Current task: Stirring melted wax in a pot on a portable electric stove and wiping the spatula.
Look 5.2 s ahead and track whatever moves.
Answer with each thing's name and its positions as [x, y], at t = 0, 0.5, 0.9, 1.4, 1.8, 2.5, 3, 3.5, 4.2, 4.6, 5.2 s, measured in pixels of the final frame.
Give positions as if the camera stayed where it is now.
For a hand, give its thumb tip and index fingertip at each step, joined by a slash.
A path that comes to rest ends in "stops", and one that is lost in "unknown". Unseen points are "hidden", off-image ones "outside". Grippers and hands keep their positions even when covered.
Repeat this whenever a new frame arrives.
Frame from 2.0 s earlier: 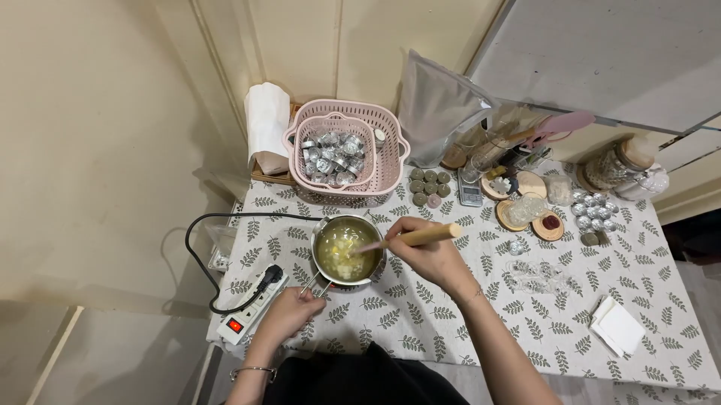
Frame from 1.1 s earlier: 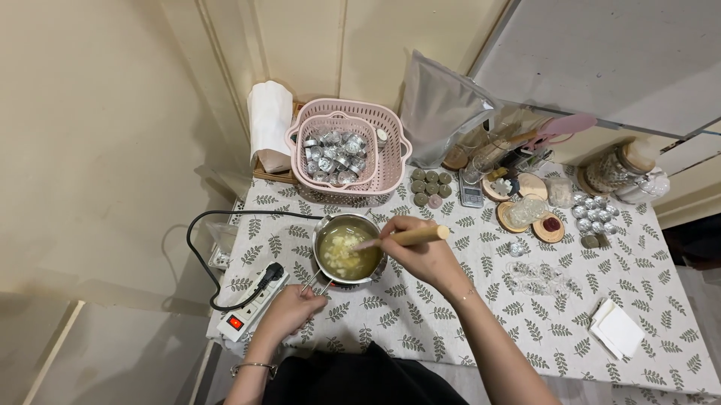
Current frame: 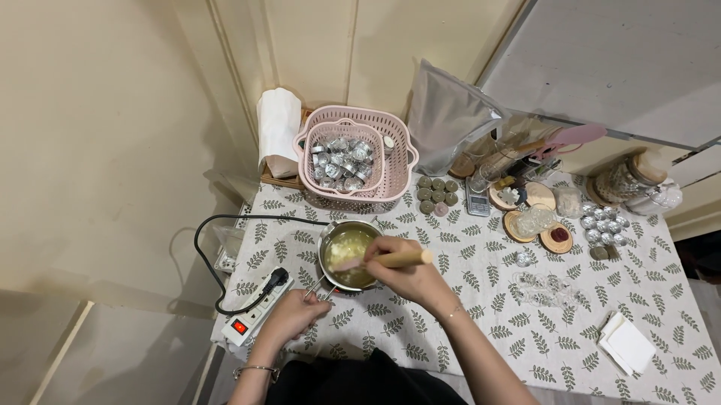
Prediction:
pink silicone spatula with wooden handle: [384, 261] [400, 258] [400, 260] [394, 263] [394, 262] [404, 267] [402, 268] [397, 266] [395, 257] stops
right hand: [367, 266]/[368, 266] [384, 264]/[384, 268] [386, 263]/[389, 265] [378, 268]/[383, 267] [377, 265]/[378, 264] [388, 271]/[390, 272] [385, 274]/[392, 273] [383, 269]/[389, 270] [381, 262]/[380, 264] [389, 258]/[390, 261] [383, 265]/[388, 263]

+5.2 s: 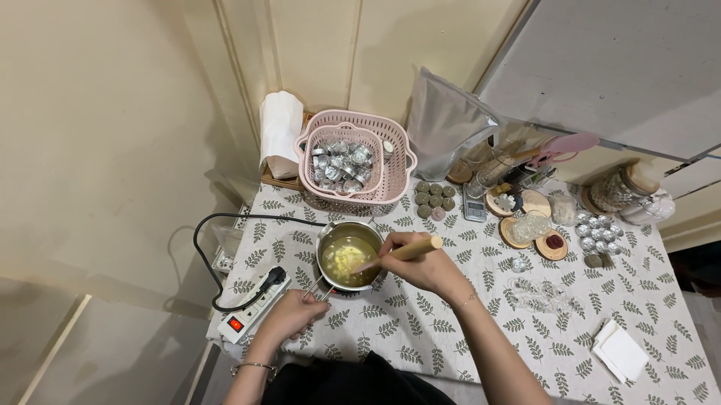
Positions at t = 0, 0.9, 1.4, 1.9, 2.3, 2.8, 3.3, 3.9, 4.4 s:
pink silicone spatula with wooden handle: [398, 255] [381, 246] [377, 244] [378, 250] [389, 250] [391, 246] stops
right hand: [381, 263]/[385, 261] [365, 252]/[368, 250] [365, 249]/[368, 248] [363, 254]/[366, 253] [373, 252]/[378, 259] [377, 249]/[382, 254] [377, 249]/[382, 251] [379, 250]/[384, 255] [381, 249]/[387, 254]

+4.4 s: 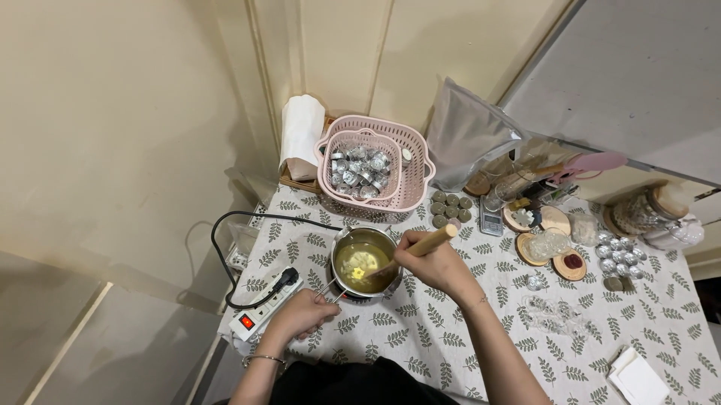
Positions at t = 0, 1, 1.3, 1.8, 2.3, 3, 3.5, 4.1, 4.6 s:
pink silicone spatula with wooden handle: [411, 252] [410, 246] [395, 249] [399, 253] [403, 260] [403, 265] [420, 243] [422, 247] [415, 245]
right hand: [397, 255]/[403, 260] [393, 250]/[397, 255] [383, 250]/[384, 253] [383, 256]/[385, 257] [387, 263]/[391, 269] [387, 269]/[389, 271] [405, 241]/[406, 244] [411, 238]/[410, 249] [402, 238]/[403, 248]

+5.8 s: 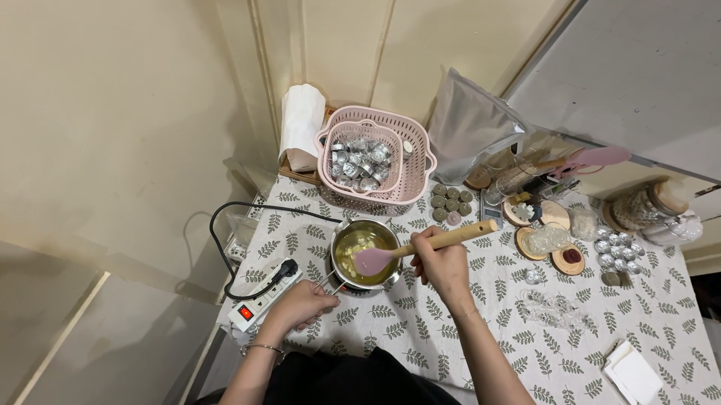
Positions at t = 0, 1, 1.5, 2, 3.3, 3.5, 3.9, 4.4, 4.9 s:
pink silicone spatula with wooden handle: [425, 244] [425, 246] [428, 246] [423, 247] [422, 245] [438, 235] [441, 227] [423, 238] [439, 225]
right hand: [415, 234]/[414, 246] [417, 235]/[416, 248] [419, 236]/[419, 248] [415, 236]/[415, 250] [411, 235]/[412, 250] [426, 225]/[425, 237] [430, 219]/[430, 231] [419, 228]/[417, 240] [428, 216]/[427, 227]

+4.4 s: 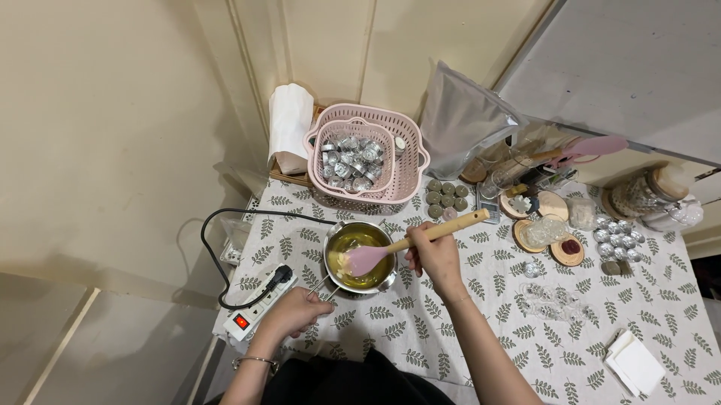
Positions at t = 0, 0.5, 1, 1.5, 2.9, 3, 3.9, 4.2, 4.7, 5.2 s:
pink silicone spatula with wooden handle: [416, 239] [431, 226] [427, 244] [428, 231] [408, 245] [408, 243] [417, 238] [428, 231] [414, 240] [425, 240]
right hand: [411, 229]/[410, 240] [419, 217]/[419, 228] [417, 236]/[417, 249] [415, 222]/[416, 232] [393, 237]/[396, 247] [392, 234]/[397, 243] [407, 228]/[407, 238] [414, 223]/[419, 232] [403, 231]/[403, 241] [414, 231]/[414, 242]

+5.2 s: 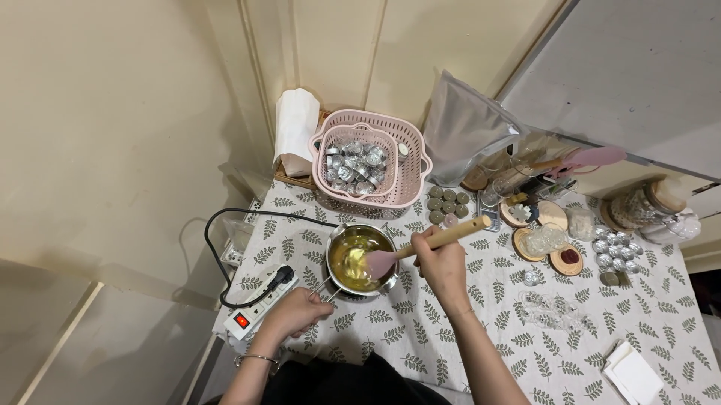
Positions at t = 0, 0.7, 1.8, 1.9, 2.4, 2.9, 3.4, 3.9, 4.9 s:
right hand: [416, 235]/[416, 246] [416, 231]/[418, 240] [425, 241]/[425, 253] [419, 246]/[419, 257] [413, 232]/[414, 236] [416, 243]/[414, 255] [414, 237]/[416, 242] [412, 248]/[410, 259] [406, 242]/[404, 253]

